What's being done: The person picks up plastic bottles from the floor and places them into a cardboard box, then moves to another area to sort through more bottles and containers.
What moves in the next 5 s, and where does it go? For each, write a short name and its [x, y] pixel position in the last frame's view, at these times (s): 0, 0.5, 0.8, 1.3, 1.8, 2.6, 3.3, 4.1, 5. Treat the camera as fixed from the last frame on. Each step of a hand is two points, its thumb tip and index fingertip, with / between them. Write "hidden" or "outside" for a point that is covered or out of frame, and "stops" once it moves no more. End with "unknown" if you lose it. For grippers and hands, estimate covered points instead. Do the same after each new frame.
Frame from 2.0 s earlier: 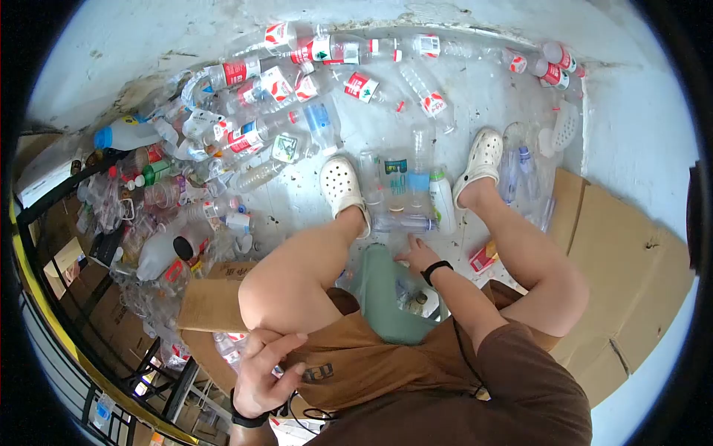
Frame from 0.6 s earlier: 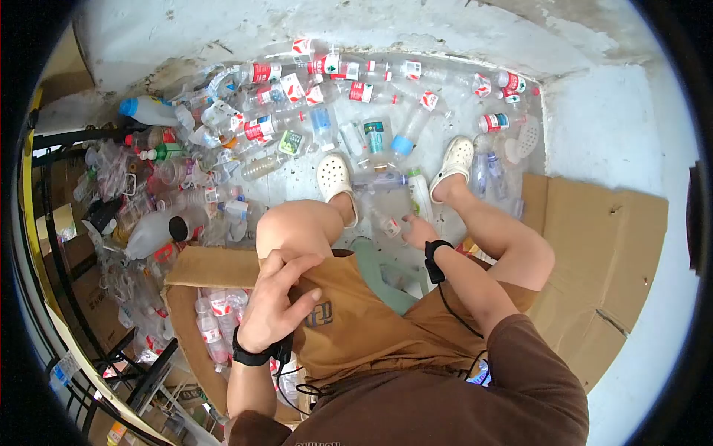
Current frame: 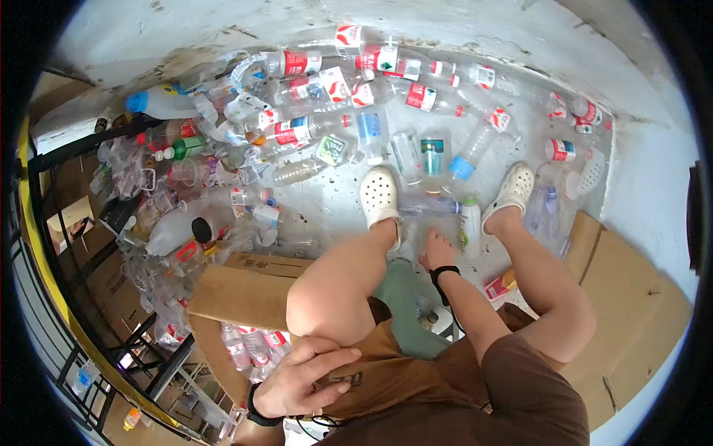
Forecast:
clear bottle with red-white label: [414, 240] [432, 231] [430, 279] [260, 407] [247, 386] [256, 370] [255, 378] stops
left hand: [344, 385]/[353, 352] [343, 393]/[350, 366] [355, 422]/[345, 395] [254, 429]/[222, 409] [254, 405]/[248, 396] [258, 381]/[249, 382] [232, 364]/[210, 355] [246, 368]/[227, 356] [297, 173]/[290, 145]
right hand: [421, 258]/[434, 232] [438, 261]/[454, 225] [448, 333]/[464, 303] outside [424, 402]/[420, 398] [446, 391]/[455, 382] [515, 437]/[532, 431] [521, 429]/[533, 423] [491, 289]/[485, 268]

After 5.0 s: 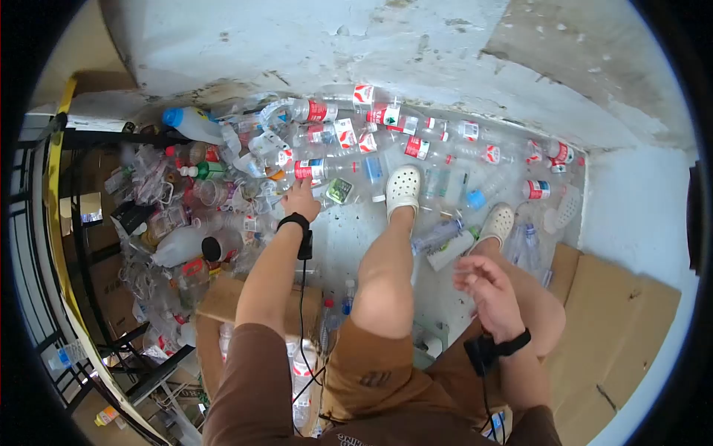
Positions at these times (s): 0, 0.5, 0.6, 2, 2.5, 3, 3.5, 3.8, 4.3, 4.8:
clear bottle with red-blue label: [314, 169] [321, 165] [320, 164] [233, 409] hidden hidden hidden hidden hidden hidden
white-capped bottle with red-white label: [485, 153] [485, 153] [485, 153] [485, 153] [485, 153] [485, 153] [485, 153] [485, 153] [480, 153] [491, 178]
left hand: [312, 203]/[308, 180] [320, 173]/[324, 155] [318, 172]/[322, 155] [239, 414]/[221, 410] [237, 409]/[227, 407] [245, 373]/[231, 356] [485, 251]/[497, 226] [477, 232]/[489, 208] [464, 215]/[470, 187] [462, 224]/[468, 181]
right hand: [470, 279]/[464, 265] [455, 275]/[451, 258] [453, 277]/[448, 260] [451, 256]/[449, 243] [452, 261]/[449, 249] [439, 277]/[438, 263] [468, 221]/[468, 217] [484, 187]/[491, 178] [483, 155]/[482, 144] [492, 190]/[496, 163]

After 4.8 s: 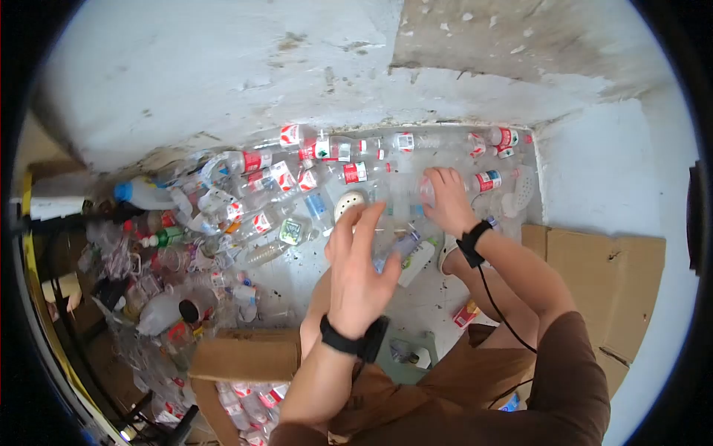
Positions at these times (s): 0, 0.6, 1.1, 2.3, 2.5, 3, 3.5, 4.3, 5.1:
white-capped bottle with red-white label: [429, 190] [362, 331] [238, 433] [230, 386] stops
red-capped bottle with red-blue label: [490, 180] [490, 180] [490, 180] [490, 180] [490, 180] [490, 180] [490, 180] [494, 184] [418, 409]
left hand: [393, 256]/[387, 215] [314, 411]/[286, 402] outside [246, 435]/[226, 427] [282, 417]/[273, 405] [460, 274]/[465, 254] [453, 270]/[456, 241] [444, 261]/[443, 230] outside/[394, 409]
right hand: [432, 203]/[429, 175] [405, 405]/[392, 418] [411, 308]/[408, 290] [409, 316]/[409, 299] [413, 321]/[414, 302] [533, 264]/[526, 247] [487, 194]/[489, 198] [487, 182]/[480, 185] [405, 440]/[408, 402]

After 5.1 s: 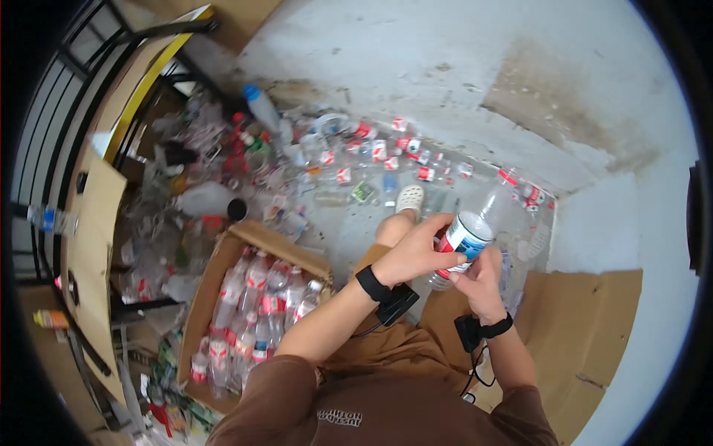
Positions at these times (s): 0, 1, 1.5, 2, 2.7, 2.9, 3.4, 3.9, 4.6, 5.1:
red-capped bottle with red-blue label: [470, 232] [227, 364] [234, 380] [236, 373] hidden hidden hidden hidden hidden hidden
left hand: [465, 257]/[459, 219] [235, 381]/[213, 366] [239, 397]/[220, 390] [236, 394]/[223, 387] [306, 257]/[305, 231] [392, 235]/[402, 212] [504, 211]/[511, 200] [501, 198]/[507, 189] [493, 182]/[500, 172] [496, 192]/[498, 181]
right hand: [450, 273]/[462, 232] [440, 272]/[435, 253] [442, 276]/[439, 258] [443, 279]/[442, 261] [503, 299]/[508, 281] [535, 312]/[538, 299] [536, 285]/[534, 281] [526, 207]/[524, 211] [532, 189]/[528, 194] [531, 200]/[525, 199]

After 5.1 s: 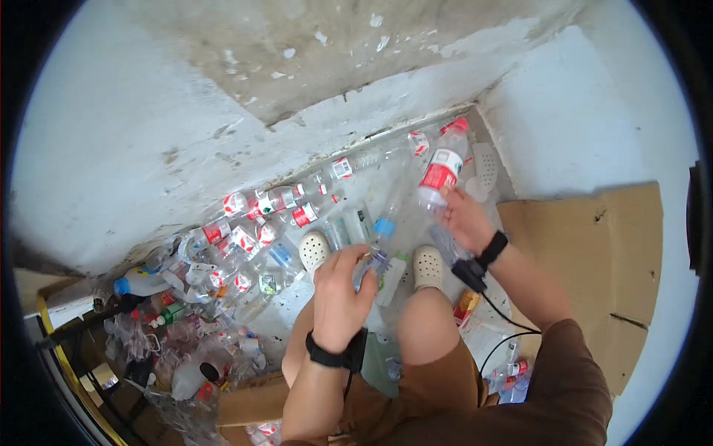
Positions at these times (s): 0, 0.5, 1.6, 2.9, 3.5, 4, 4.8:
red-capped bottle with red-green label: [443, 167] [387, 397] outside stops
left hand: [371, 275]/[365, 252] [387, 433]/[338, 389] outside outside outside/[257, 443] [401, 342]/[402, 323] [359, 283]/[361, 251]
right hand: [445, 189]/[435, 187] [392, 438]/[390, 399] [369, 441]/[354, 424] [393, 431]/[382, 413] [469, 395]/[468, 374] [472, 275]/[468, 260] [404, 158]/[398, 136]

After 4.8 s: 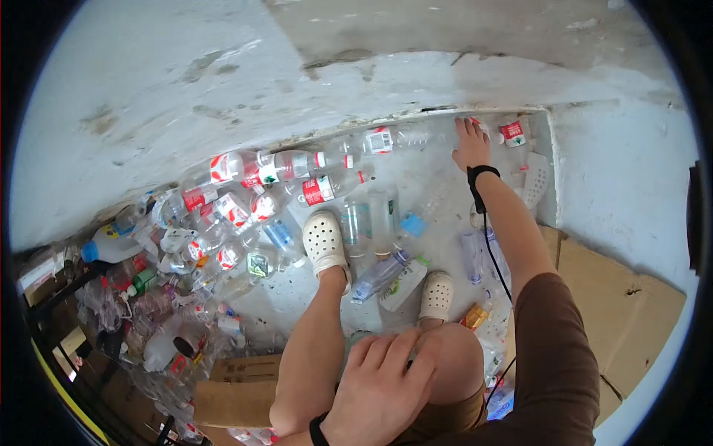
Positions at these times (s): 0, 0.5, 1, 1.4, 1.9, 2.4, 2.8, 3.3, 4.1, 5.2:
white-capped bottle with red-white label: [468, 129] [480, 148] [493, 228] [462, 416] outside outside [274, 444] [277, 439] hidden hidden
left hand: [423, 373]/[441, 338] [430, 375]/[443, 338] [439, 371]/[442, 344] outside outside outside outside outside outside [421, 364]/[437, 319]
right hand: [459, 148]/[459, 119] [473, 162]/[472, 144] [486, 249]/[492, 213] [469, 421]/[475, 435] outside outside outside outside [496, 427]/[506, 418] [518, 174]/[528, 165]

